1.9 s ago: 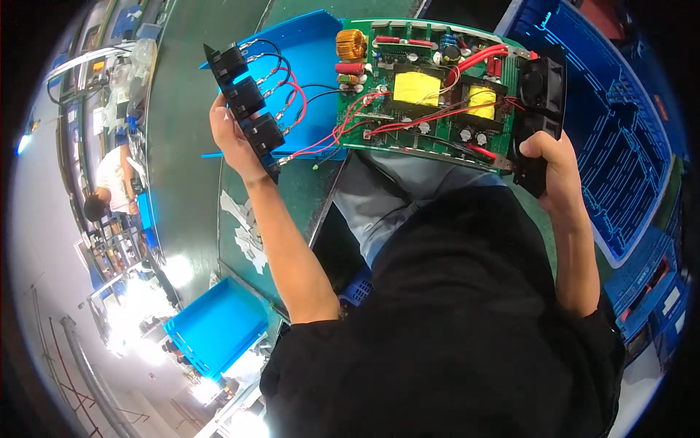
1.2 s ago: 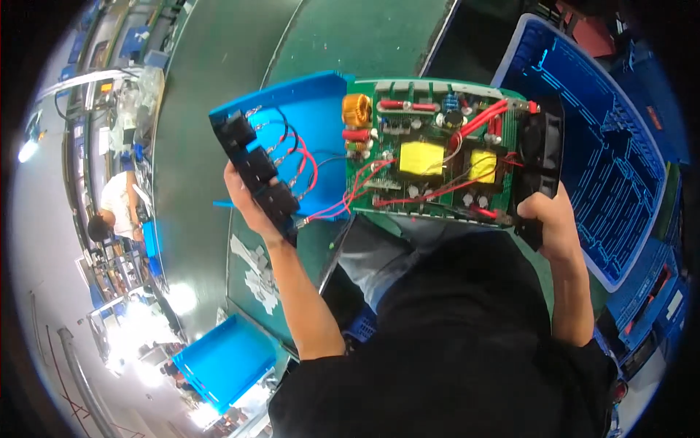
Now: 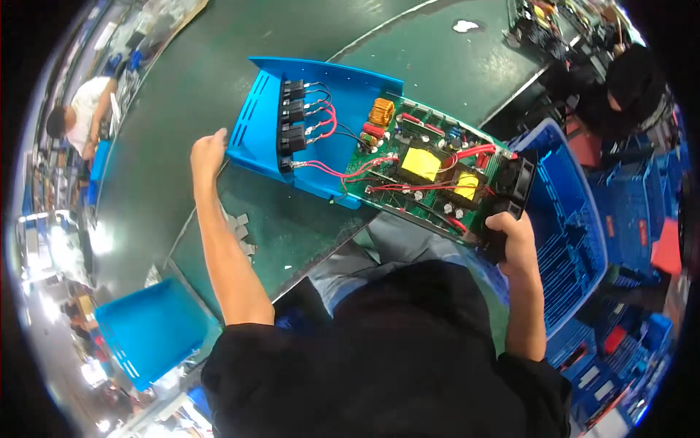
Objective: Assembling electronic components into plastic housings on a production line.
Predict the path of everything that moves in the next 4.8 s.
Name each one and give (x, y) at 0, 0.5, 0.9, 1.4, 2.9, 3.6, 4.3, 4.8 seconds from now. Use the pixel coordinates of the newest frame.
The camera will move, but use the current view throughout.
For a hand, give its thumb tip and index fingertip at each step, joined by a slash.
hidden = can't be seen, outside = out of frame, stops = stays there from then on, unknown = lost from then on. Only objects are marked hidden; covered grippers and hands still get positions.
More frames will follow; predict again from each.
green circuit board with fans and socket panel: (432, 166) (430, 173) (445, 193) (469, 215) (365, 181) (212, 10) stops
blue vented housing: (312, 126) (329, 140) (372, 167) (427, 188) (376, 161) (232, 19) stops
left hand: (224, 130)/(217, 139) (243, 134)/(241, 144) (246, 137)/(282, 160) (279, 148)/(317, 173) (347, 343)/(344, 342) (352, 346)/(334, 349) (329, 337)/(307, 343) (313, 334)/(292, 340)
right hand: (495, 219)/(488, 201) (504, 206)/(492, 187) (506, 199)/(501, 182) (486, 182)/(494, 162) (426, 129)/(408, 139) (263, 9)/(269, 20) (593, 216)/(587, 206) (574, 249)/(568, 246)

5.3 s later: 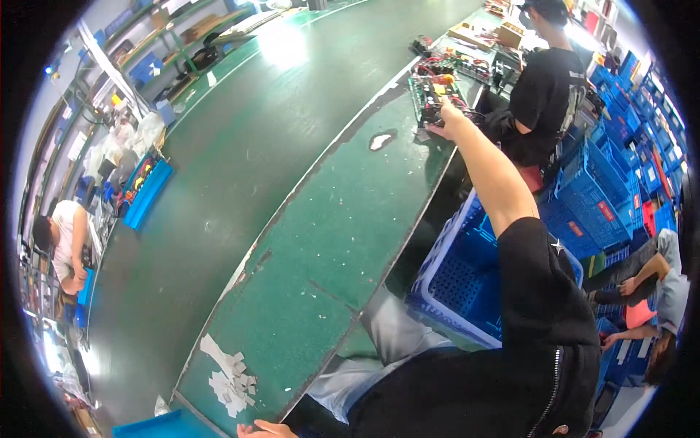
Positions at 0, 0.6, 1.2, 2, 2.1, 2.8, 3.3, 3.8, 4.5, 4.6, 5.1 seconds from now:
green circuit board with fans and socket panel: (437, 96) (443, 92) (385, 172) (359, 249) (356, 246) (353, 245) (373, 240) (446, 204) (395, 237) (386, 245) (409, 288)
blue vented housing: (159, 427) (159, 427) (159, 427) (159, 427) (159, 427) outside (147, 419) (287, 286) (305, 259) stops
left hand: (258, 419)/(242, 426) (258, 420)/(243, 424) (257, 415)/(243, 420) (253, 423)/(235, 435) outside outside outside (240, 300)/(247, 298) (250, 281)/(251, 270) (247, 269)/(295, 255) (272, 251)/(303, 247)
right hand: (444, 96)/(440, 104) (467, 114)/(462, 114) (465, 189)/(456, 189) (430, 236)/(424, 231) (426, 228)/(419, 229) (416, 228)/(409, 231) (448, 230)/(435, 229) (517, 241)/(505, 236) (492, 259)/(473, 240) (491, 263)/(469, 246) (491, 305)/(470, 284)

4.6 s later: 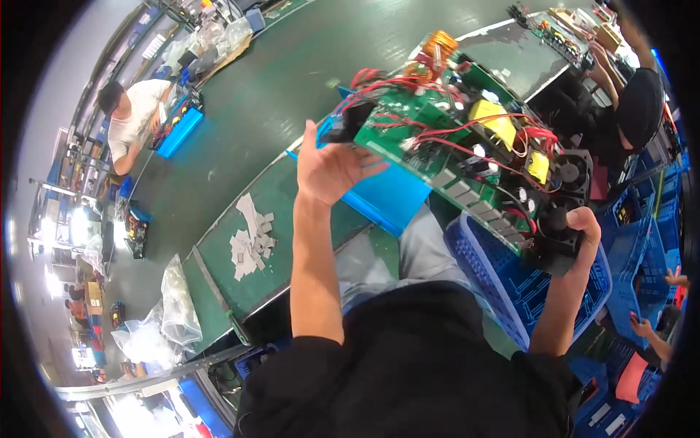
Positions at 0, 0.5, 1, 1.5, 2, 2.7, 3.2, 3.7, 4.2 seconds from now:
green circuit board with fans and socket panel: (476, 137) (483, 193) (494, 204) (495, 204) (501, 198) (504, 192) (508, 193) (476, 180) (473, 177)
left hand: (315, 116)/(373, 118) (349, 102)/(385, 112) (390, 113)/(391, 116) (384, 118)/(388, 115) (376, 116)/(386, 123) (376, 118)/(385, 125) (373, 117)/(384, 127) (343, 114)/(357, 115) (353, 112)/(361, 121)
right hand: (575, 214)/(558, 186) (556, 268)/(541, 236) (535, 262)/(528, 240) (537, 262)/(530, 246) (546, 251)/(534, 231) (550, 245)/(539, 227) (554, 241)/(542, 221) (525, 220)/(527, 202) (519, 216)/(521, 196)

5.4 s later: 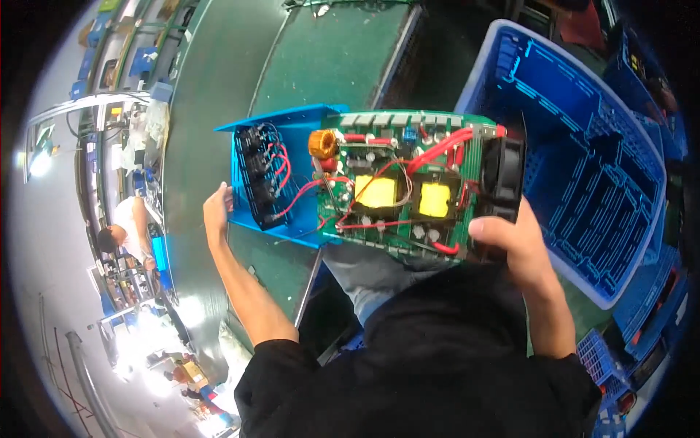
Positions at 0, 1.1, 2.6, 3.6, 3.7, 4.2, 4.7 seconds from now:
green circuit board with fans and socket panel: (399, 186) (333, 179) (285, 129) (184, 153) stops
blue vented housing: (287, 175) (341, 169) (301, 136) (200, 151) stops
blue vented housing: (578, 203) (578, 203) (578, 203) (578, 203) (578, 203) (578, 203) (618, 195)
left hand: (222, 183)/(232, 189) (238, 162)/(272, 164) (338, 348)/(343, 349) (336, 353)/(343, 353) (336, 342)/(343, 342) (338, 330)/(345, 334) (399, 347)/(405, 353)
right hand: (481, 224)/(470, 180) (386, 184)/(423, 138) (330, 104)/(337, 117) (301, 128)/(301, 122) (524, 85)/(512, 70) (588, 155)/(580, 155) (586, 173)/(588, 173)

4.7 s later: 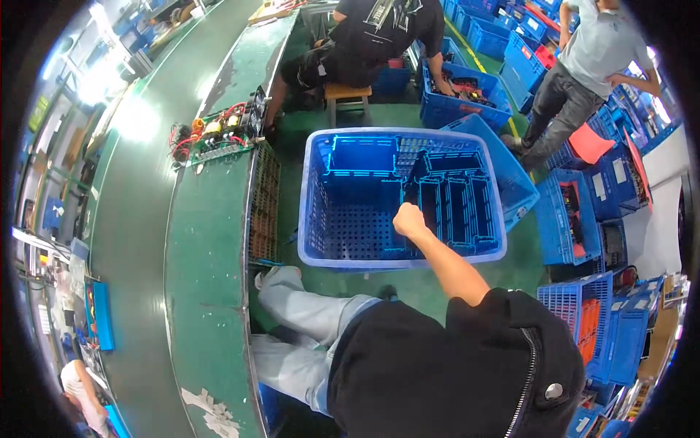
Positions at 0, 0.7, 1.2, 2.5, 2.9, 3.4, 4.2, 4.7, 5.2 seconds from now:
blue vented housing: (411, 214) (452, 202) (289, 250) (217, 291) (212, 296) (212, 296) (220, 290) (220, 280) (225, 287)
long metal file with green handle: outside outside outside outside outside (211, 328) (280, 254) (279, 312) (274, 322)
left hand: outside (275, 367)/(287, 372) (292, 301)/(288, 284) outside outside (300, 386)/(277, 375) (192, 309)/(172, 332) (169, 316)/(160, 319) (157, 329)/(164, 320)
right hand: (401, 217)/(406, 215) (491, 186)/(488, 193) (419, 237)/(417, 235) (272, 260)/(283, 272) (296, 351)/(310, 346) (282, 402)/(276, 391) (353, 284)/(330, 262) (346, 312)/(320, 304) (337, 299)/(308, 297)

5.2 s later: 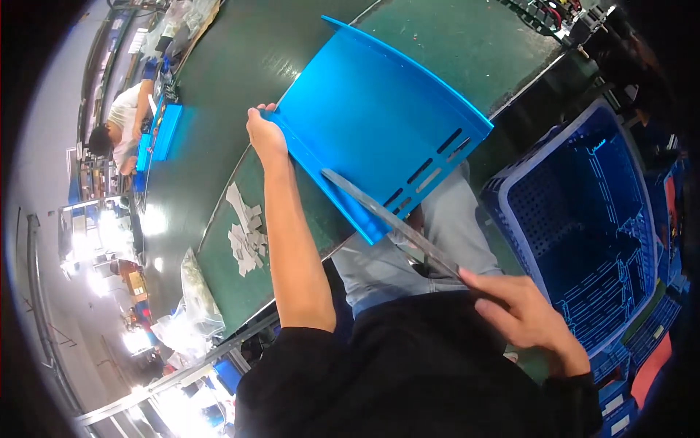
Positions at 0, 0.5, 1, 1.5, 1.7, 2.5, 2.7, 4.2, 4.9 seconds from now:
blue vented housing: (374, 126) (375, 131) (373, 131) (372, 130) (373, 132) (371, 133) (373, 130) (301, 150) (314, 136)
long metal file with green handle: (399, 227) (376, 202) (339, 162) (341, 147) (338, 142) (369, 174) (358, 162) (620, 216) (611, 234)
left hand: (250, 111)/(268, 104) (251, 115)/(272, 107) (252, 119)/(279, 107) (246, 119)/(271, 105) (251, 115)/(274, 108) (253, 115)/(273, 108) (255, 113)/(276, 108) (250, 82)/(219, 84) (272, 54)/(228, 68)
right hand: (486, 304)/(469, 269) (475, 289)/(451, 251) (442, 248)/(415, 206) (439, 231)/(409, 191) (431, 228)/(402, 182) (470, 264)/(438, 214) (461, 257)/(428, 208) (594, 241)/(592, 244) (583, 258)/(582, 260)

